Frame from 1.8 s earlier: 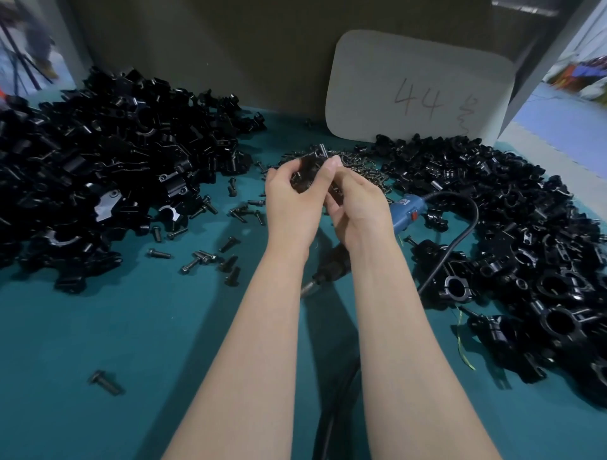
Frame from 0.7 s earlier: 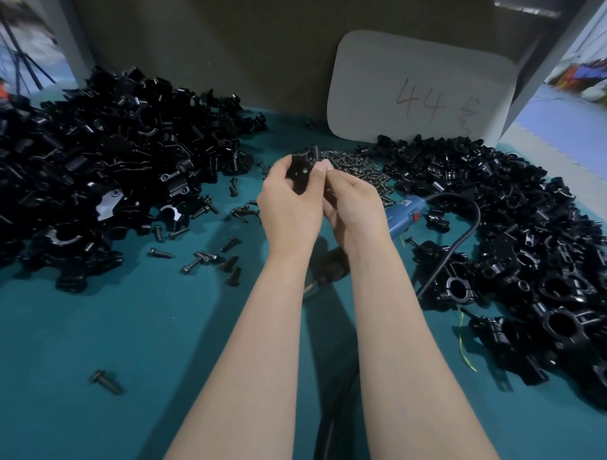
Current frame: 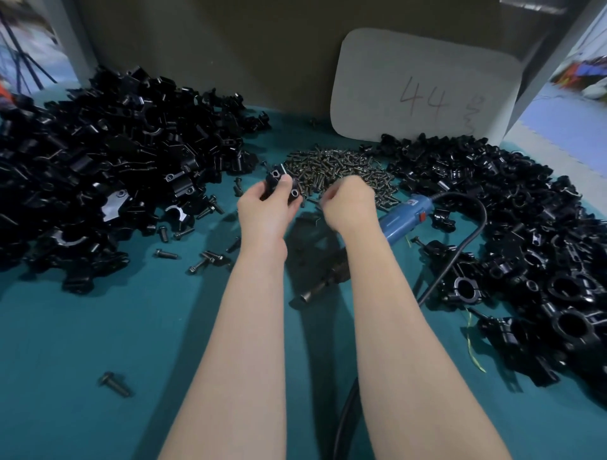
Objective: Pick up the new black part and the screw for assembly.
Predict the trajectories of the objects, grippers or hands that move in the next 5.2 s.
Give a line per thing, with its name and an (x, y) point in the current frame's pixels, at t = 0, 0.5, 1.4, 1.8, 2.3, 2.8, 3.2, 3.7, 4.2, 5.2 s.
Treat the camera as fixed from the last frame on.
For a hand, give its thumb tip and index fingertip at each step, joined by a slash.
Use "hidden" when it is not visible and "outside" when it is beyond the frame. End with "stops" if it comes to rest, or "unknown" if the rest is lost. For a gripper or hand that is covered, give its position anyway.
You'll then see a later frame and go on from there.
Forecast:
black clamp assembly: (280, 184) (313, 186) (320, 185) (321, 184) (320, 183) (320, 184) (320, 184) (319, 184) (320, 183) (300, 188)
small metal screw: (316, 202) (322, 181) (333, 179) (334, 174) (332, 174) (331, 174) (331, 173) (330, 173) (330, 173) (325, 169)
left hand: (287, 177)/(287, 181) (319, 186)/(302, 166) (333, 193)/(328, 176) (336, 188)/(331, 173) (334, 187)/(328, 168) (333, 187)/(326, 167) (333, 187)/(326, 168) (331, 188)/(325, 165) (332, 189)/(323, 166) (316, 182)/(304, 175)
right hand: (328, 199)/(325, 196) (321, 176)/(327, 179) (334, 175)/(332, 194) (337, 172)/(334, 190) (334, 171)/(333, 178) (336, 170)/(332, 183) (335, 170)/(331, 184) (335, 170)/(332, 182) (336, 170)/(332, 184) (332, 171)/(328, 164)

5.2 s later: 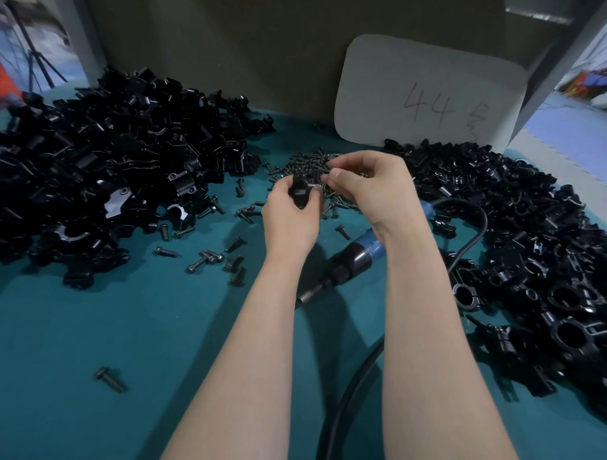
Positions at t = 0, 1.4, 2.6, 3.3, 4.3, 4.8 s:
black clamp assembly: (301, 191) (310, 188) (292, 193) (298, 198) (291, 187) (285, 183)
small metal screw: (325, 172) (319, 178) (302, 180) hidden hidden hidden
small metal screw: hidden hidden hidden (324, 177) (316, 191) (311, 186)
left hand: (317, 184)/(305, 177) (320, 183)/(301, 171) (305, 185)/(306, 193) (295, 184)/(302, 190) (308, 180)/(294, 173) (300, 172)/(284, 169)
right hand: (333, 174)/(328, 167) (323, 174)/(323, 175) (329, 181)/(335, 185) (329, 175)/(318, 175) (316, 189)/(316, 193) (313, 182)/(311, 188)

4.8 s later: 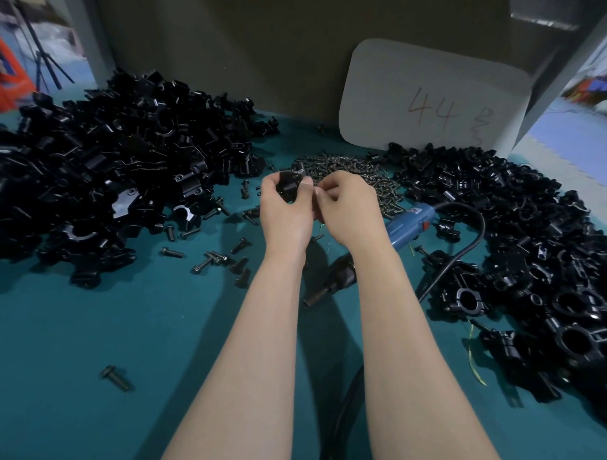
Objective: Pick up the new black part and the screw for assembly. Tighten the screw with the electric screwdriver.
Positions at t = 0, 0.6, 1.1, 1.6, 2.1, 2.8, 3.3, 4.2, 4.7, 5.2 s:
black clamp assembly: (290, 185) (286, 186) (286, 183) (291, 183) (290, 186) (300, 180) (285, 188) (271, 203) (278, 207) (281, 207)
blue electric screwdriver: (394, 233) (394, 233) (394, 233) (394, 233) (394, 233) (394, 233) (394, 233) (399, 187) (408, 201) (409, 198)
left hand: (305, 175)/(289, 171) (300, 177)/(288, 177) (303, 174)/(289, 175) (307, 174)/(292, 173) (304, 179)/(291, 177) (320, 181)/(307, 176) (304, 182)/(302, 184) (284, 205)/(284, 198) (290, 205)/(277, 200) (293, 206)/(285, 207)
right hand: (318, 185)/(315, 190) (310, 187)/(312, 195) (318, 191)/(315, 184) (323, 172)/(320, 201) (312, 181)/(312, 200) (315, 190)/(315, 167) (350, 196)/(374, 176) (401, 167)/(411, 170) (438, 166)/(432, 182) (446, 167)/(434, 182)

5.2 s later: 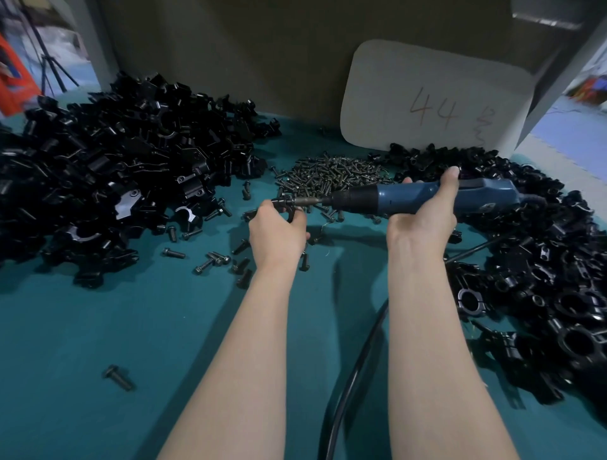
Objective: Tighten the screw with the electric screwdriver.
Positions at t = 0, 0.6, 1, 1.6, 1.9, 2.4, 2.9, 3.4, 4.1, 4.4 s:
black clamp assembly: (282, 208) (283, 207) (283, 206) (283, 207) (282, 212) (267, 197) stops
blue electric screwdriver: (408, 198) (411, 189) (412, 187) (410, 183) (414, 172) (417, 182) (411, 175) (411, 169) (409, 165) (408, 160)
left hand: (294, 206)/(286, 208) (297, 209)/(288, 211) (295, 209)/(288, 212) (294, 208)/(288, 211) (295, 214)/(292, 220) (277, 188)/(275, 197) (279, 191)/(275, 194) (278, 187)/(279, 197) stops
right hand: (447, 167)/(434, 183) (443, 161)/(434, 173) (438, 160)/(433, 171) (435, 154)/(437, 163) (443, 140)/(436, 140) (455, 148)/(447, 155) (432, 146)/(431, 155) (427, 144)/(439, 152) (414, 137)/(436, 143) (411, 134)/(435, 134)

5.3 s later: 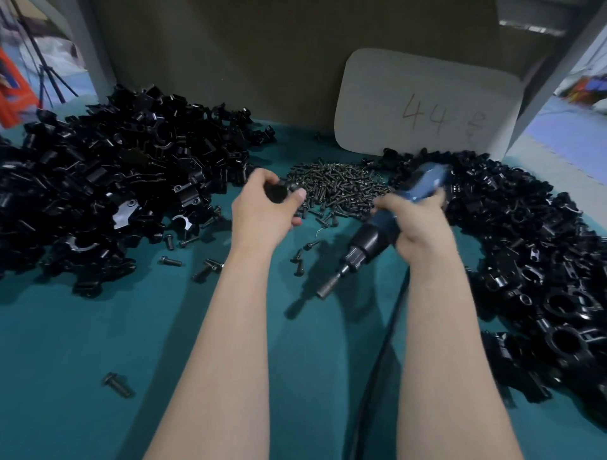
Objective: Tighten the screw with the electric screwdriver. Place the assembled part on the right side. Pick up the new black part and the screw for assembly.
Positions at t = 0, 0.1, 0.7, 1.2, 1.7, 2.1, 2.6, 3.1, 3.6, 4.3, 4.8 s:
black clamp assembly: (280, 192) (295, 198) (408, 197) (543, 254) hidden hidden hidden hidden hidden hidden hidden
blue electric screwdriver: (391, 216) (379, 226) (345, 256) stops
black clamp body: hidden hidden hidden hidden hidden hidden (231, 184) (362, 188) (415, 174) (383, 171) (324, 191)
black clamp cap: hidden hidden hidden hidden hidden hidden hidden hidden hidden (467, 170) (342, 186)
left hand: (301, 187)/(283, 184) (313, 199)/(303, 189) (414, 204)/(399, 188) (524, 268)/(537, 248) (424, 192)/(436, 183) (181, 180)/(185, 169) (189, 177)/(187, 168) (360, 178)/(366, 182) (425, 173)/(420, 179) (395, 160)/(379, 148) (323, 195)/(322, 187)
right hand: (370, 199)/(419, 186) (357, 215)/(411, 190) (449, 182)/(421, 195) (569, 255)/(575, 240) (461, 188)/(451, 178) (216, 203)/(217, 179) (230, 175)/(236, 172) (374, 176)/(362, 174) (434, 195)/(443, 190) (463, 166)/(459, 154) (347, 189)/(347, 180)

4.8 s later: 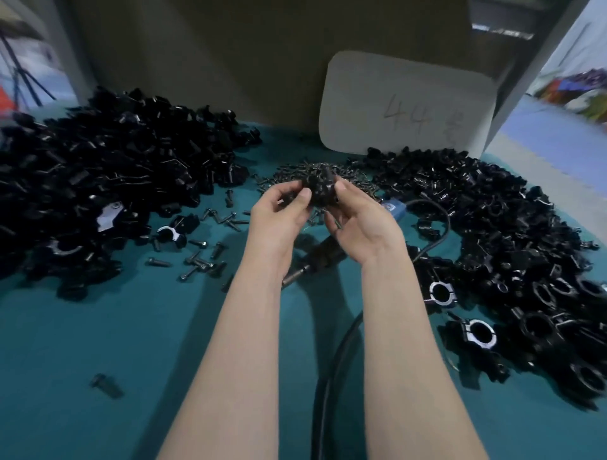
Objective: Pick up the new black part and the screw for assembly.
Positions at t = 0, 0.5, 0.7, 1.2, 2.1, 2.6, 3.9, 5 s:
black clamp body: (308, 189) (294, 189) (292, 191) (291, 186) (291, 186) (293, 186) (272, 200) (288, 204)
black clamp cap: (326, 184) (310, 176) (308, 178) (306, 170) (301, 178) (303, 173) (280, 195) (294, 200)
small metal screw: hidden hidden hidden hidden hidden hidden (317, 175) (299, 190)
left hand: (308, 193)/(306, 185) (317, 179)/(301, 174) (315, 181)/(301, 177) (309, 179)/(300, 177) (313, 184)/(310, 175) (309, 175)/(305, 165) (286, 184)/(282, 190) (298, 193)/(286, 210)
right hand: (331, 187)/(331, 178) (315, 186)/(315, 181) (315, 187)/(312, 184) (313, 182)/(306, 178) (309, 193)/(301, 187) (310, 187)/(301, 180) (317, 176)/(312, 169) (305, 187)/(297, 184)

